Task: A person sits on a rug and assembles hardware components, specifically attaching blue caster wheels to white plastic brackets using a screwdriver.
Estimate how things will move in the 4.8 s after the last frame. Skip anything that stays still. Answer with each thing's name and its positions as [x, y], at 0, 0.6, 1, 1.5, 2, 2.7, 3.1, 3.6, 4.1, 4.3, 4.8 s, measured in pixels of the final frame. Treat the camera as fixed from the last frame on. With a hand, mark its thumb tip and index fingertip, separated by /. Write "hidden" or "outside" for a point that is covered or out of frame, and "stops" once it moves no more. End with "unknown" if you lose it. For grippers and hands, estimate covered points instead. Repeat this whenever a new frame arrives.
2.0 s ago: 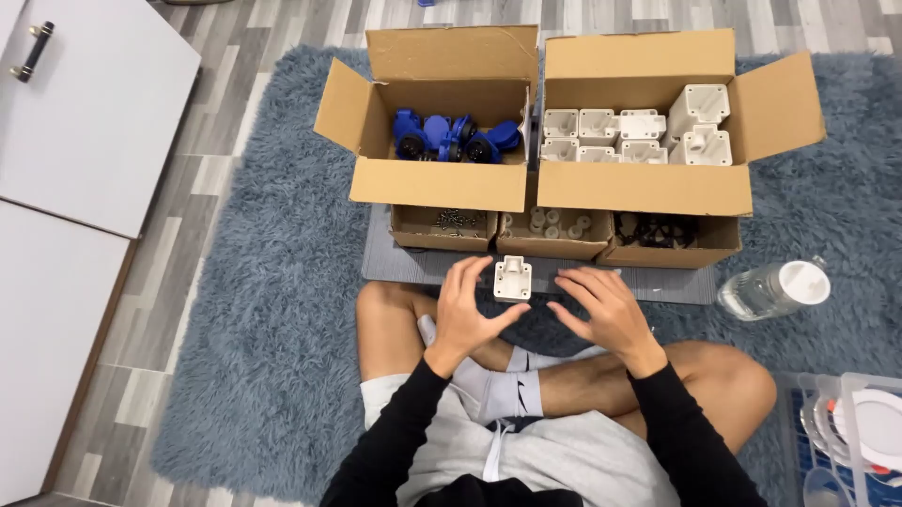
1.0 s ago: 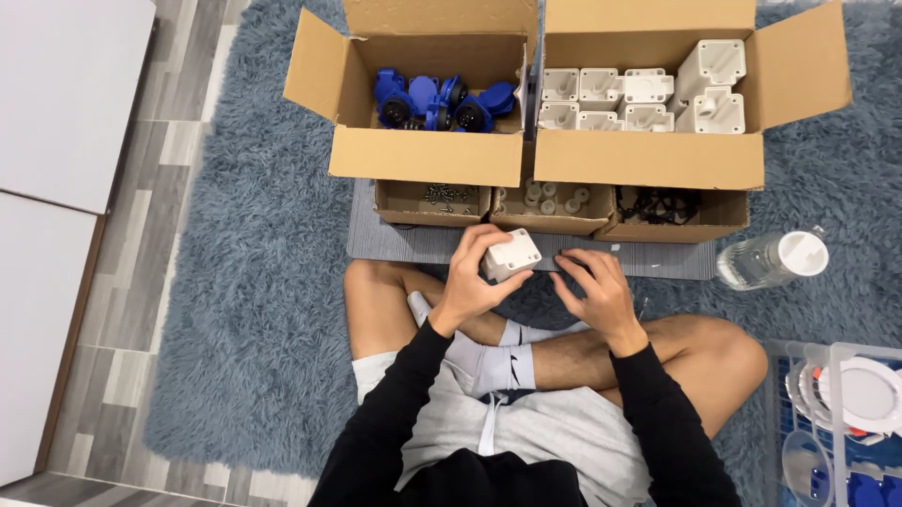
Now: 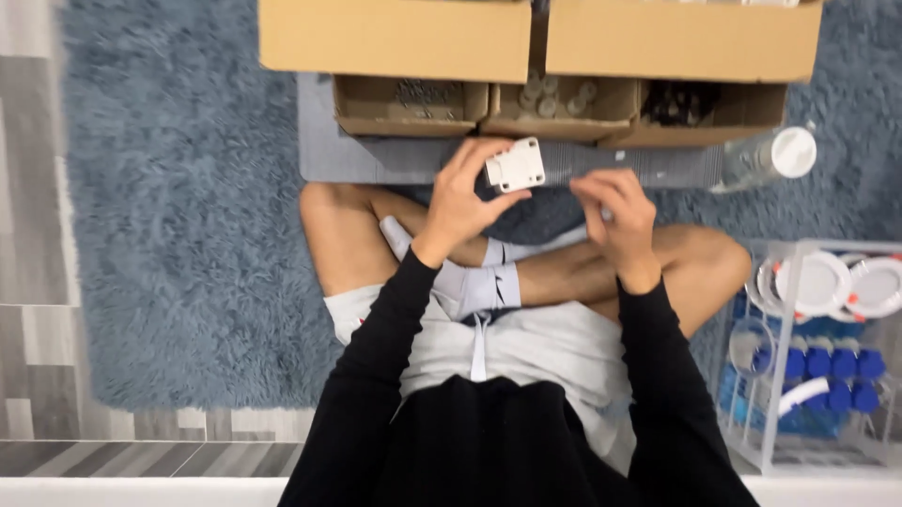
white plastic bracket: [514, 166] [506, 174] [500, 175] [499, 178] [501, 179] [501, 179] [500, 179] [499, 177] [500, 177] [500, 176] [507, 173]
right hand: [580, 183]/[571, 183] [519, 151]/[506, 150] [512, 149]/[500, 149] [515, 156]/[502, 154] [516, 160]/[506, 159] [515, 153]/[504, 155] [513, 155]/[502, 154] [514, 157]/[503, 157] [513, 158]/[503, 159] [515, 159]/[503, 157] [524, 168]/[514, 169]

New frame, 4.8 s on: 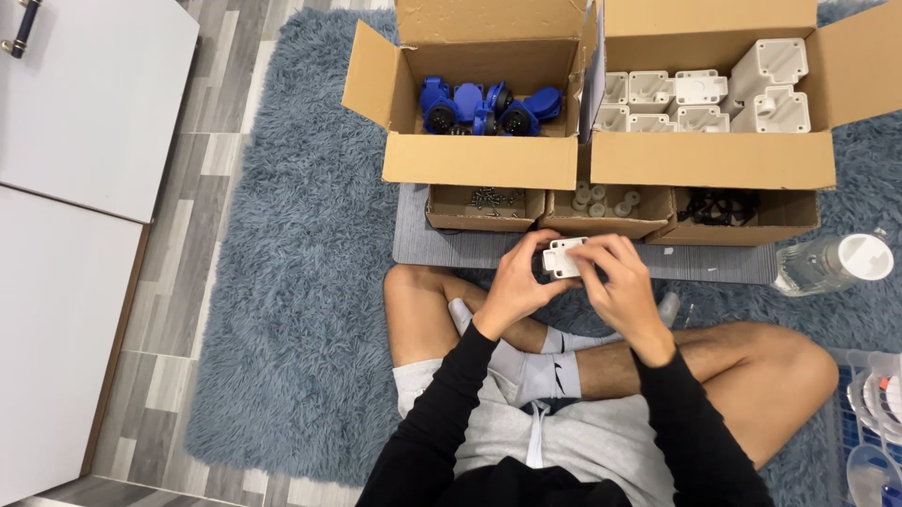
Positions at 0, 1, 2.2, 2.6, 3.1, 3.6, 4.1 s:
small white scrap of film: hidden hidden hidden hidden [614, 260] [623, 267] [616, 278]
left hand: [574, 285]/[559, 235] [575, 286]/[559, 234] [578, 288]/[559, 236] [576, 285]/[560, 234] [583, 293]/[581, 237] [571, 293]/[564, 244] [574, 292]/[565, 252]
right hand: [579, 254]/[570, 254] [591, 270]/[581, 270] [591, 267]/[581, 269] [591, 270]/[583, 268] [620, 265]/[611, 255] [622, 271]/[619, 257] [611, 277]/[617, 258]

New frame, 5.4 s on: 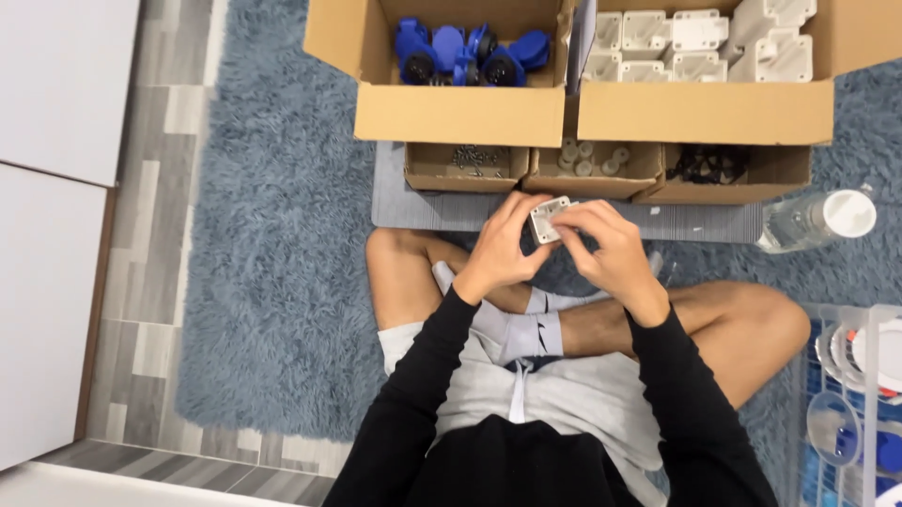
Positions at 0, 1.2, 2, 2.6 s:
white plastic bracket: [551, 220] [539, 275] [515, 295] [675, 37]
left hand: [553, 250]/[553, 199] [532, 291]/[528, 248] [481, 275]/[514, 262] [520, 293]/[523, 274]
right hand: [561, 224]/[552, 224] [534, 298]/[536, 259] [518, 318]/[516, 272] [676, 95]/[721, 8]

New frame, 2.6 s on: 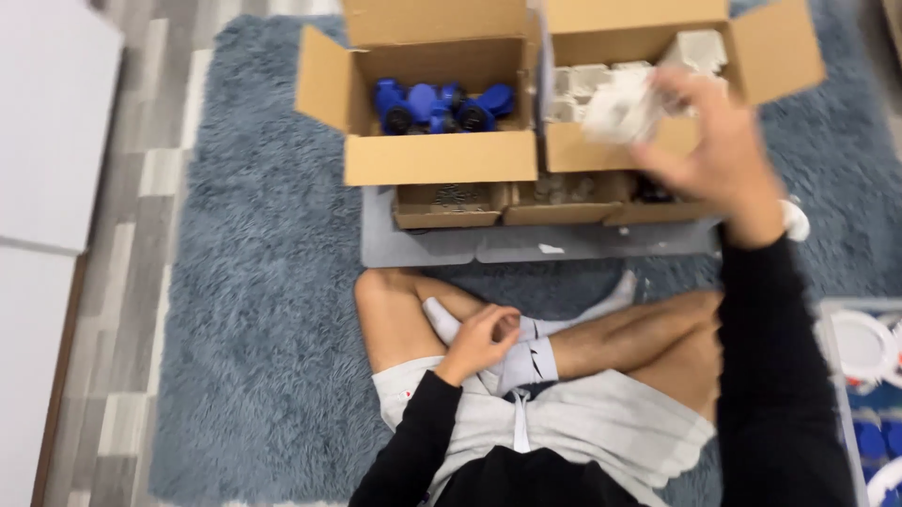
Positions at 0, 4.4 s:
white plastic bracket: [623, 107] [682, 74]
left hand: [515, 333]/[516, 314] [528, 354]/[528, 343]

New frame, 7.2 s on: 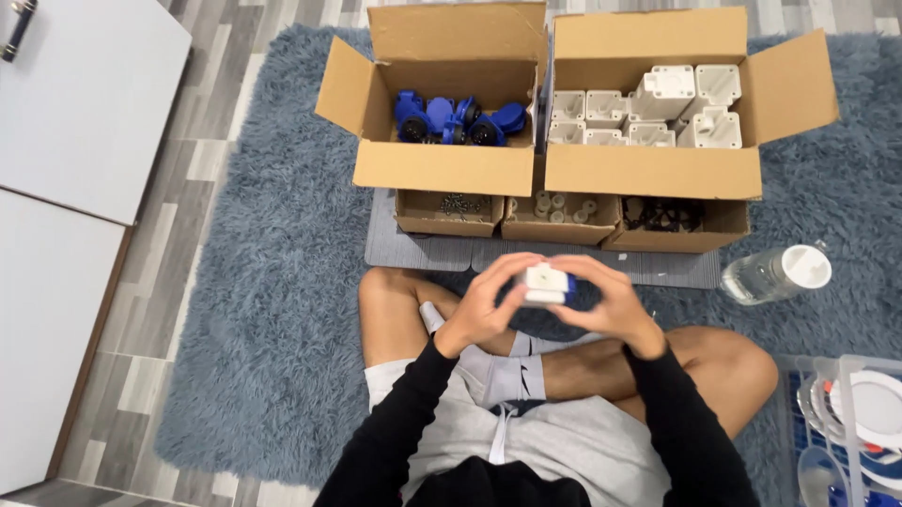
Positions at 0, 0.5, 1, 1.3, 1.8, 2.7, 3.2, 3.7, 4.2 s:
white bracket with blue cap fitted: [547, 286] [519, 261] [516, 259] [516, 262] [514, 260] [517, 261] [515, 262] [532, 269] [523, 265]
left hand: [526, 287]/[541, 262] [507, 262]/[519, 245] [524, 257]/[496, 263] [505, 258]/[510, 248] [529, 258]/[508, 245] [508, 256]/[519, 240] [526, 248]/[517, 243] [560, 210]/[562, 207] [542, 274]/[540, 241]
right hand: [550, 307]/[554, 268] [523, 278]/[523, 245] [524, 277]/[522, 244] [522, 278]/[523, 245] [522, 276]/[521, 244] [524, 276]/[523, 245] [523, 278]/[522, 245] [522, 278]/[529, 249] [532, 285]/[531, 247]

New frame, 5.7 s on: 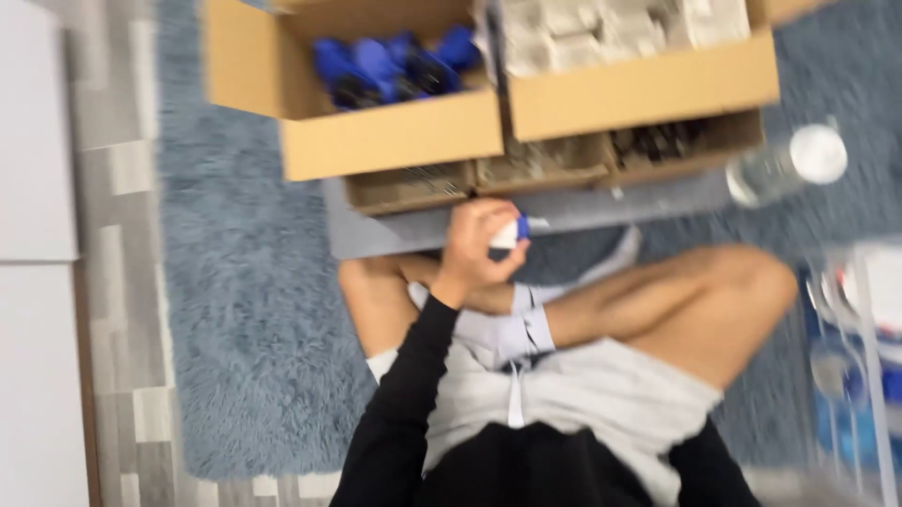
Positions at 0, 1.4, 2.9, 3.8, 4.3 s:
left hand: [527, 239]/[516, 213] [522, 243]/[514, 215] [516, 248]/[512, 214] stops
right hand: [703, 213]/[704, 212] outside/[891, 324] [705, 238]/[698, 232] [675, 237]/[662, 232] [674, 243]/[663, 231]

